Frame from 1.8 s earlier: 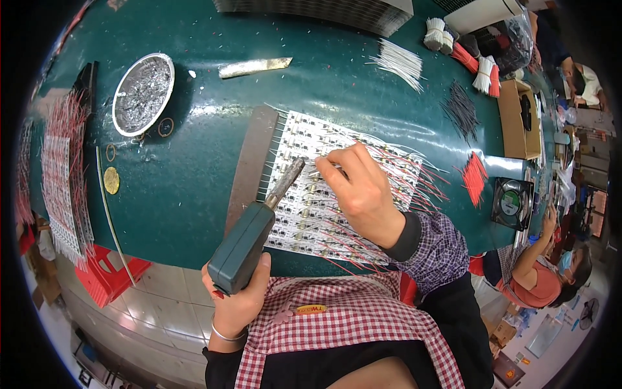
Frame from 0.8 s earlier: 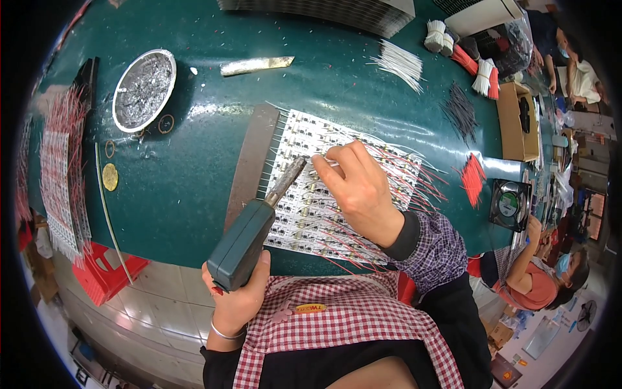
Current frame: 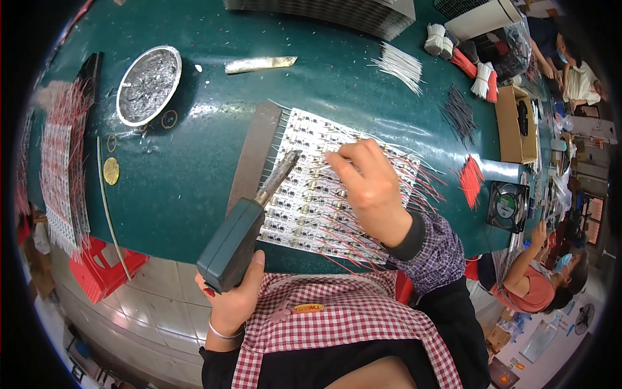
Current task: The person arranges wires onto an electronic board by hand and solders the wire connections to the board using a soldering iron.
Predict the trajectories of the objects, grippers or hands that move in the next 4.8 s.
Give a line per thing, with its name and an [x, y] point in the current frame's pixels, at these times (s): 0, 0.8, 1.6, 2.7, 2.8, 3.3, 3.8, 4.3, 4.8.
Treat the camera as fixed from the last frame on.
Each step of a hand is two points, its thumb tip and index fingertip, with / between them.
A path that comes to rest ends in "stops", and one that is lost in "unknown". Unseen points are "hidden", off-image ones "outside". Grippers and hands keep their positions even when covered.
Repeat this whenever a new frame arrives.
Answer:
green soldering gun: [243, 227] [244, 233] [250, 236] [243, 243] [245, 242] [249, 244] [250, 246] [242, 250] [242, 255]
bunch of short white wires: [335, 159] [325, 166] [326, 167] [320, 175] [320, 175] [318, 176] [318, 176] [318, 176] [316, 186]
left hand: [253, 255]/[243, 235] [254, 260]/[245, 241] [262, 265]/[254, 257] [254, 270]/[245, 250] [254, 270]/[245, 250] [258, 272]/[250, 255] [263, 271]/[256, 268] [255, 273]/[247, 257] [253, 279]/[245, 262]
right hand: [344, 178]/[335, 155] [340, 185]/[323, 166] [341, 183]/[325, 166] [334, 192]/[320, 178] [333, 190]/[320, 178] [330, 191]/[319, 177] [329, 193]/[316, 177] [328, 193]/[318, 178] [330, 202]/[314, 190]

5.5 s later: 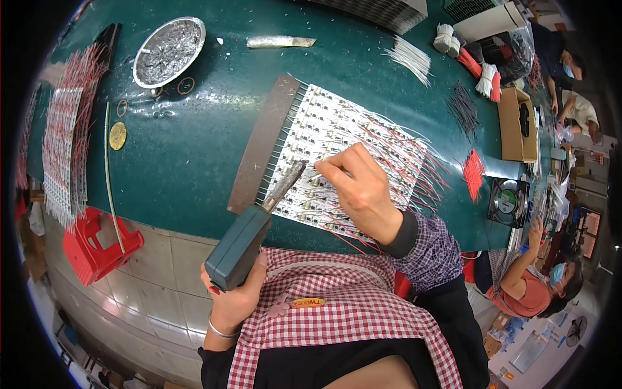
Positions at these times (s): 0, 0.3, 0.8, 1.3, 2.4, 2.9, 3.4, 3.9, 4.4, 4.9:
green soldering gun: [250, 230] [248, 230] [242, 184] [272, 178] [241, 242] [252, 218] [229, 217] [227, 221] [219, 216] [227, 212]
bunch of short white wires: [325, 163] [325, 163] [331, 191] [332, 217] [328, 224] [413, 132] [388, 77] hidden hidden hidden
left hand: [264, 258]/[257, 251] [259, 256]/[253, 244] [280, 221]/[258, 191] [314, 222]/[302, 205] [290, 231]/[276, 219] [287, 228]/[269, 201] [264, 228]/[247, 204] [263, 234]/[242, 209] [257, 233]/[230, 208] [265, 233]/[238, 206]
right hand: [337, 177]/[322, 164] [337, 175]/[322, 164] [329, 196]/[316, 184] [329, 219]/[314, 223] [333, 213]/[296, 210] [411, 131]/[389, 134] [398, 86]/[397, 81] [390, 92]/[392, 86] [405, 84]/[403, 80] [396, 86]/[397, 85]

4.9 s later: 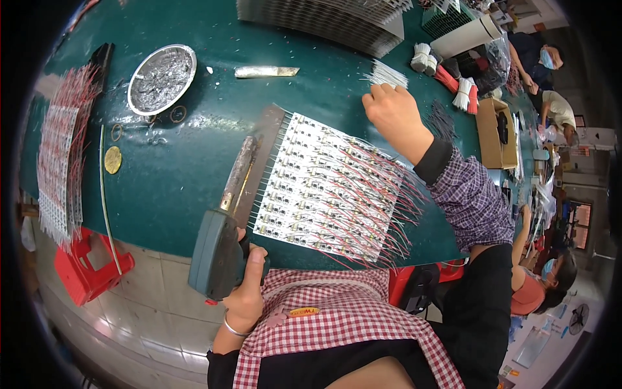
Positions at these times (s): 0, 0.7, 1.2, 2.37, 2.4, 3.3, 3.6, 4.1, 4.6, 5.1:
green soldering gun: [221, 234] [220, 245] [228, 256] [250, 257] [250, 257] [242, 268] [247, 269] [251, 270] [241, 277] [247, 279]
bunch of short white wires: hidden [312, 178] [308, 185] [307, 186] [307, 186] [306, 195] [306, 195] [304, 195] [303, 204] [303, 205]
left hand: [257, 253]/[230, 229] [247, 271]/[227, 246] [254, 281]/[233, 257] [262, 278]/[254, 270] [262, 279]/[254, 270] [259, 285]/[250, 278] [260, 288]/[252, 279] [261, 290]/[255, 282] [260, 296]/[244, 280] [260, 297]/[250, 288]
right hand: [375, 108]/[375, 106] [326, 180]/[313, 174] [321, 198]/[309, 186] [319, 196]/[305, 186] [319, 196]/[305, 186] [319, 205]/[304, 196] [320, 206]/[303, 197] [317, 209]/[303, 198] [317, 217]/[303, 204] [316, 218]/[303, 207]

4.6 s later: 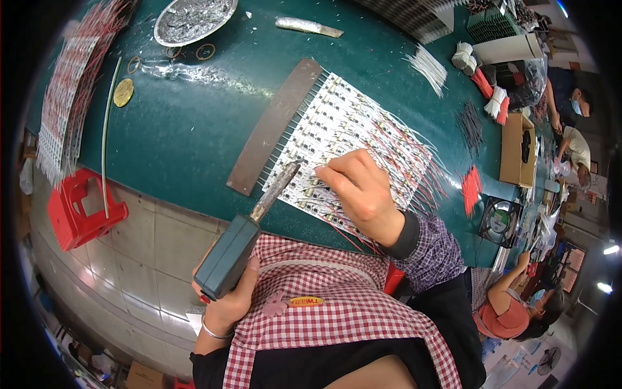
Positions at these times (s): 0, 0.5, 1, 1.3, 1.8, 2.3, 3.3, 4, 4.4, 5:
green soldering gun: [238, 240] [244, 244] [248, 243] [238, 246] [235, 248] [237, 249] [244, 252] [235, 259] [241, 259] [233, 262]
bunch of short white wires: [324, 170] [322, 172] [322, 172] [321, 172] [321, 179] [318, 179] [316, 182] [313, 191] stops
left hand: [255, 265]/[241, 244] [254, 266]/[246, 254] [254, 266]/[248, 258] [251, 265]/[244, 254] [250, 267]/[242, 259] [251, 268]/[242, 258] [251, 274]/[245, 263] [247, 278]/[239, 267] stops
right hand: [335, 188]/[324, 170] [334, 189]/[322, 174] [335, 186]/[319, 173] [335, 185]/[319, 173] [334, 190]/[320, 178] [328, 196]/[318, 182] [330, 196]/[313, 183] [321, 205]/[312, 192] stops

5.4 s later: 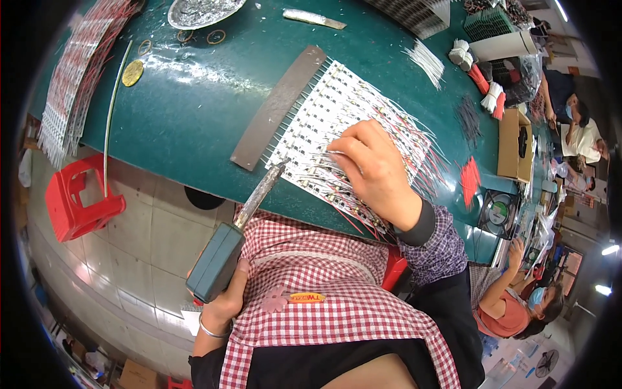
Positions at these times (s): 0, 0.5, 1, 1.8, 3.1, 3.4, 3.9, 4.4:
green soldering gun: [226, 244] [222, 243] [218, 241] [219, 233] [220, 163] [201, 154] [194, 154] [210, 150]
left hand: [240, 265]/[231, 249] [238, 263]/[229, 247] [237, 264]/[224, 243] [235, 257]/[221, 236] [238, 195]/[223, 170] [224, 183]/[212, 169] [216, 214]/[215, 171] [233, 190]/[228, 181]
right hand: [338, 158]/[339, 150] [339, 160]/[340, 152] [351, 159]/[350, 155] [356, 160]/[360, 154] [455, 131]/[461, 125] [451, 117]/[451, 117] [456, 120]/[455, 116] [463, 117]/[462, 113]

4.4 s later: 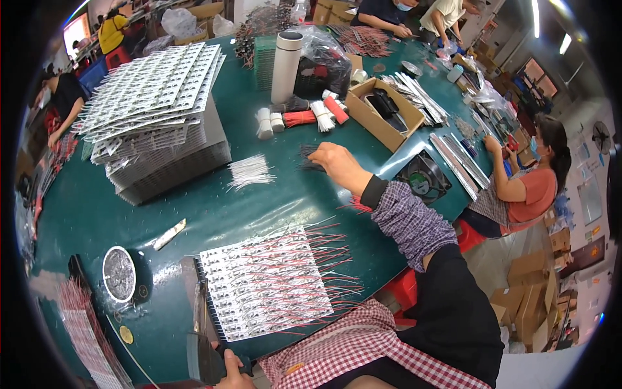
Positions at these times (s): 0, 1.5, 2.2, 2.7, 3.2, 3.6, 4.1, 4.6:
green soldering gun: [201, 345] [194, 327] [210, 309] [207, 313] [211, 320] [212, 318] [213, 320] [210, 327]
bunch of short black wires: [311, 156] [226, 247] [231, 249] [231, 250] [232, 256] [233, 258] [232, 258] [232, 267]
left hand: [231, 356]/[227, 351] [218, 338]/[197, 329] [227, 325]/[213, 316] [224, 326]/[214, 322] [229, 337]/[213, 327] [228, 332]/[219, 328] [229, 334]/[220, 331] [226, 339]/[216, 335]
right hand: [316, 162]/[313, 159] [244, 243]/[231, 242] [250, 255]/[231, 249] [248, 257]/[230, 250] [250, 262]/[230, 256] [252, 264]/[231, 258] [251, 266]/[231, 258] [253, 271]/[232, 265]

